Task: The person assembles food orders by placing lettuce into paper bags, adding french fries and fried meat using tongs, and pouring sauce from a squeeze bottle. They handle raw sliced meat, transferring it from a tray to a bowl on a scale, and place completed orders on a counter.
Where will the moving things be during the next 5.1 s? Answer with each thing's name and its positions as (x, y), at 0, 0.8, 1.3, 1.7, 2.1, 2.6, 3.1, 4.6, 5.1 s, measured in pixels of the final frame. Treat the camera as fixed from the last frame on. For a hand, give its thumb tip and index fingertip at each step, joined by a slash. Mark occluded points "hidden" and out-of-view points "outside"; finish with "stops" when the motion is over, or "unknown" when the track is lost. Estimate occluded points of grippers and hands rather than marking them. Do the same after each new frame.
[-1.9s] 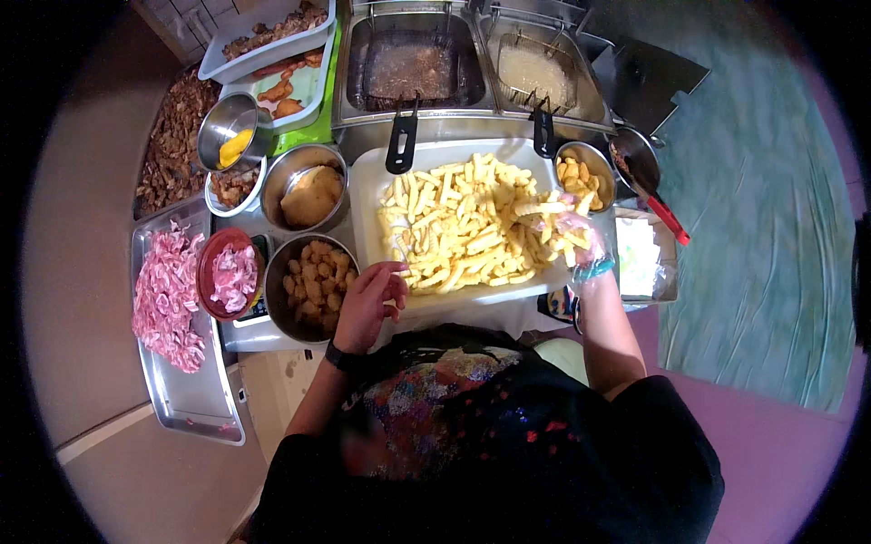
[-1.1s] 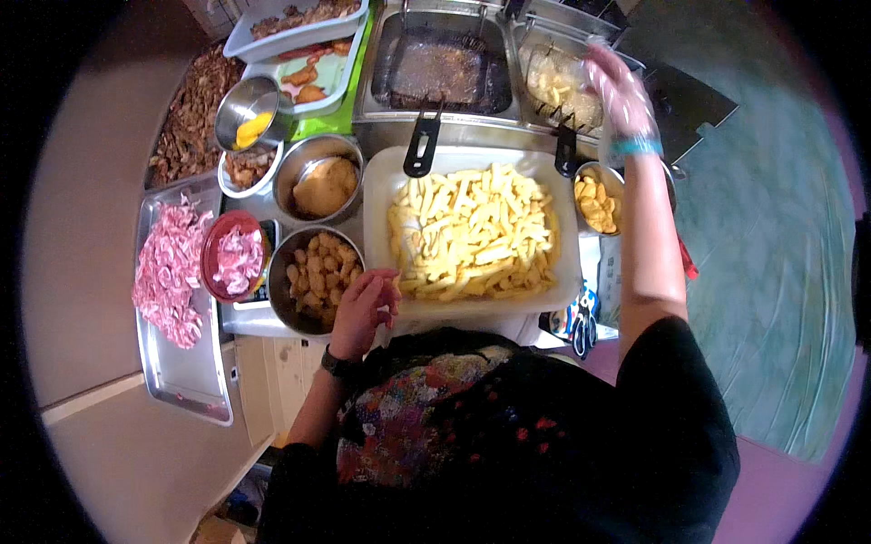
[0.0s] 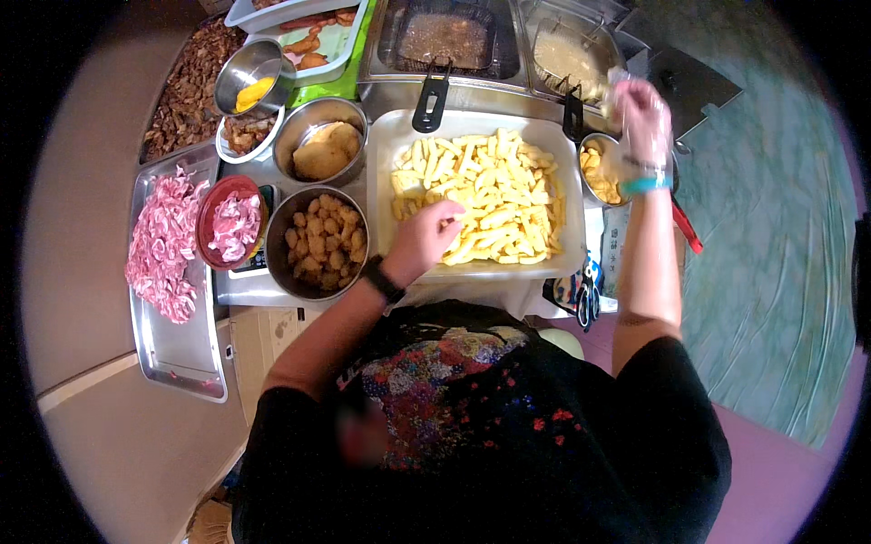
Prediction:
brown paper takeout box with lettuce: hidden hidden hidden hidden hidden outside outside (294, 308) (317, 240)
left hand: (462, 225)/(462, 213) (495, 208)/(494, 201) (504, 213)/(500, 203) (496, 206)/(492, 186) (396, 225)/(385, 208) (211, 471)/(209, 472) outside (347, 356)/(335, 340) (324, 268)/(323, 247)
right hand: (618, 94)/(616, 84) (502, 204)/(503, 199) (546, 199)/(541, 197) (680, 169)/(679, 169) (614, 154)/(623, 131) (424, 167)/(425, 128) (251, 270)/(240, 250) (401, 264)/(380, 228) (413, 238)/(403, 183)

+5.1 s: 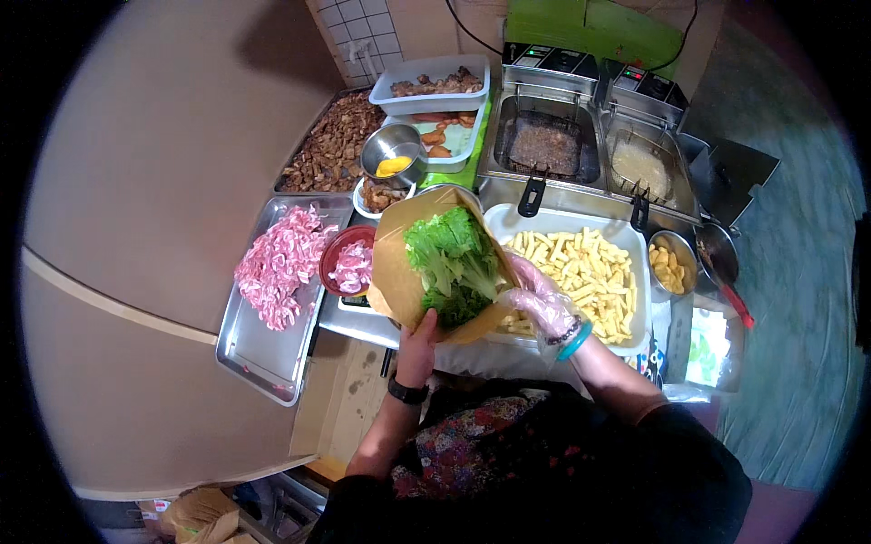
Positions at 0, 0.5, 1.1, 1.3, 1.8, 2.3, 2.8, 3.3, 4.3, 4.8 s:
brown paper takeout box with lettuce: (444, 265) (426, 237) (446, 216) (460, 212) (464, 211) (471, 207) (473, 206) (476, 203) (483, 206) (489, 206)
dark wire fryer basket with black handle: (544, 143) (544, 143) (554, 109) (554, 122) (546, 117) (552, 135) (548, 121) (543, 126) (546, 127) (554, 91)
left hand: (431, 311)/(432, 297) (426, 306)/(425, 292) (439, 269)/(440, 257) (444, 261)/(442, 247) (444, 250)/(445, 242) (448, 241)/(449, 235) (451, 238)/(442, 227) (450, 236)/(447, 226) (458, 238)/(448, 224) (466, 238)/(455, 220)
right hand: (508, 293)/(505, 255) (547, 180)/(526, 189) (566, 200)/(552, 201) (574, 198)/(562, 207) (580, 203)/(562, 205) (582, 208)/(565, 211) (591, 208)/(573, 210) (586, 205)/(569, 207) (592, 207)/(573, 209) (599, 215)/(583, 214)

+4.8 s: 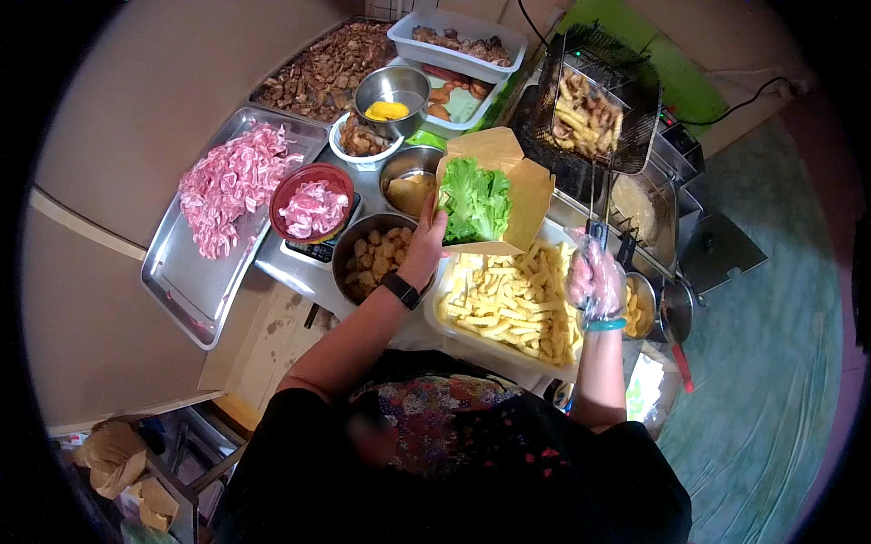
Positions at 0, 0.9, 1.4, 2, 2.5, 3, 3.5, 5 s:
brown paper takeout box with lettuce: (491, 194) (474, 207) (480, 219) (477, 203) (444, 214) (402, 203) (405, 208) (416, 217)
dark wire fryer basket with black handle: (597, 103) (501, 154) (518, 148) (587, 120) (576, 121) stops
metal tongs with red handle: (676, 350) (676, 350) (676, 350) (676, 350) (676, 350) (676, 350) (673, 330) (643, 94)
left hand: (446, 216)/(438, 191) (438, 210)/(444, 202) (439, 208)/(440, 202) (417, 218)/(438, 214) (389, 238)/(413, 225) (365, 245)/(372, 225) (349, 232)/(372, 226) (355, 235)/(377, 231)
right hand: (594, 243)/(577, 234) (539, 287)/(548, 277) (547, 292)/(552, 274) (605, 207)/(582, 188) (589, 165)/(568, 154) (670, 235)/(665, 233) (666, 346)/(674, 345) (650, 114)/(652, 117)

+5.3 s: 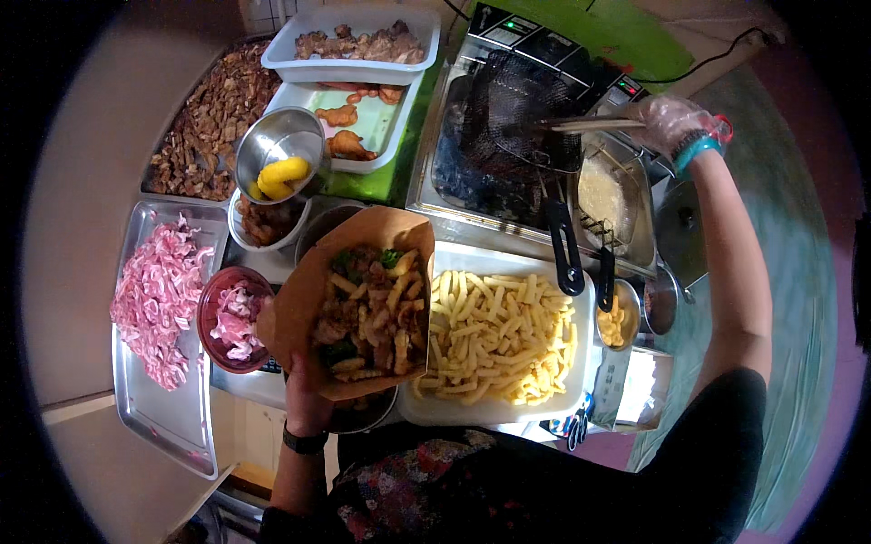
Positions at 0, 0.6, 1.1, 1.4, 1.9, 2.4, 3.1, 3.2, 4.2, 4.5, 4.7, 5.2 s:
brown paper takeout box with lettuce: (357, 302) (365, 306) (373, 309) (373, 310) (377, 309) (367, 299) (382, 297) (389, 292) (335, 312) (328, 322) (329, 321) (332, 315)
metal tongs with red handle: (629, 124) (627, 138) (615, 133) (624, 125) (615, 103) (646, 122) (470, 378) (473, 393) (662, 167) (624, 139) (606, 135) (609, 143)
right hand: (639, 134)/(643, 123) (645, 151)/(624, 126) (624, 129)/(606, 115) (642, 133)/(645, 125) (606, 99)/(608, 99) (673, 129)/(668, 107) (567, 286)/(513, 255) (562, 277)/(510, 247) (680, 169)/(664, 140) (641, 136)/(624, 119) (619, 136)/(605, 120) (625, 153)/(616, 138)

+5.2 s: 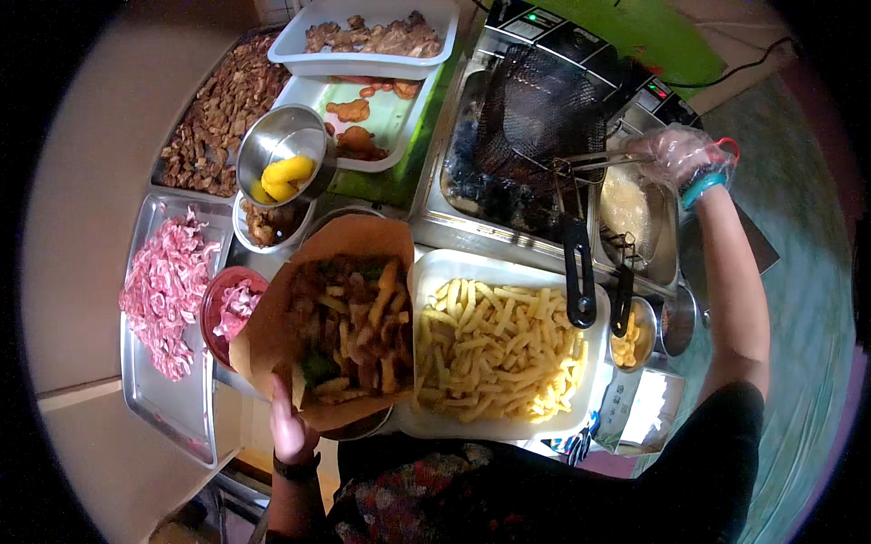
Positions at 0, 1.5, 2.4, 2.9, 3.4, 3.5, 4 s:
brown paper takeout box with lettuce: (333, 321) (352, 251) stops
dark wire fryer basket with black handle: (543, 114) (542, 116) (576, 113) (550, 123) (534, 142) stops
metal tongs with red handle: (637, 156) (647, 181) (682, 228) (695, 316) (687, 359) (683, 345) (683, 384)
red bowl with yellow outside: (234, 313) (234, 313) (234, 313) (234, 313) (234, 313) (234, 313) (255, 293)
left hand: (295, 391)/(283, 359) (579, 242)/(581, 248) (532, 317)/(540, 314) (573, 208)/(585, 216) (541, 283)/(559, 281) (495, 349)/(518, 332) (242, 330)/(246, 321)
right hand: (653, 165)/(644, 148) (663, 209)/(667, 178) (683, 281)/(700, 243) (683, 371)/(700, 351) (676, 369)/(684, 369) (676, 355)/(687, 357) (669, 305)/(628, 287)

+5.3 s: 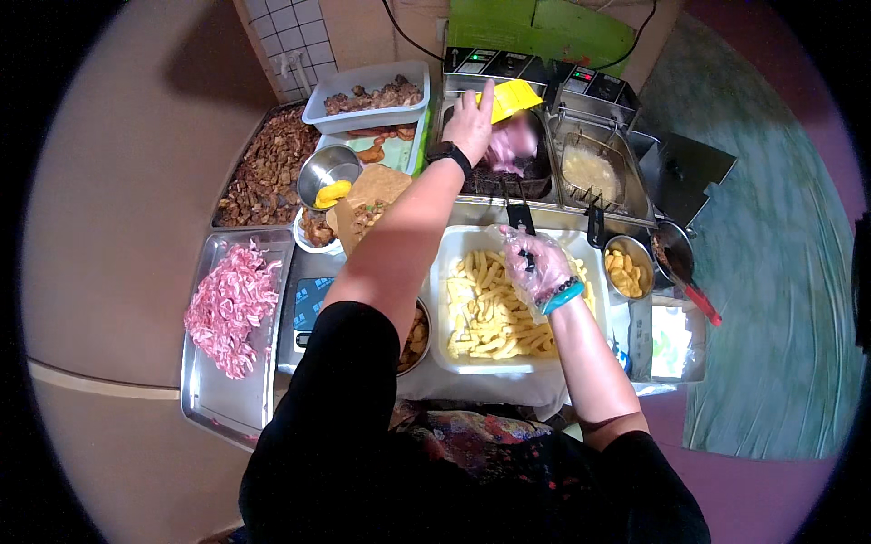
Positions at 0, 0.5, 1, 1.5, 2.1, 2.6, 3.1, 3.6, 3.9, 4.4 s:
brown paper takeout box with lettuce: (370, 204) (370, 204) (370, 204) (370, 204) (361, 243) (238, 491) outside outside outside outside
dark wire fryer basket with black handle: (506, 147) (486, 156) (474, 162) (474, 162) hidden hidden hidden hidden hidden hidden
red bowl with yellow outside: (506, 101) (418, 107) (290, 297) (303, 304) (303, 304) (303, 304) hidden hidden hidden hidden
left hand: (481, 118)/(486, 82) (380, 136)/(354, 108) (282, 319)/(272, 312) (349, 262)/(336, 252) (366, 273)/(366, 276) (267, 508)/(247, 498) outside outside outside outside
right hand: (516, 240)/(506, 231) (504, 228)/(493, 222) (540, 234)/(514, 248) (431, 226)/(437, 231) (414, 247)/(402, 247) (289, 467)/(289, 464) (270, 514)/(274, 511) (266, 538)/(268, 537) (273, 536)/(273, 534) outside

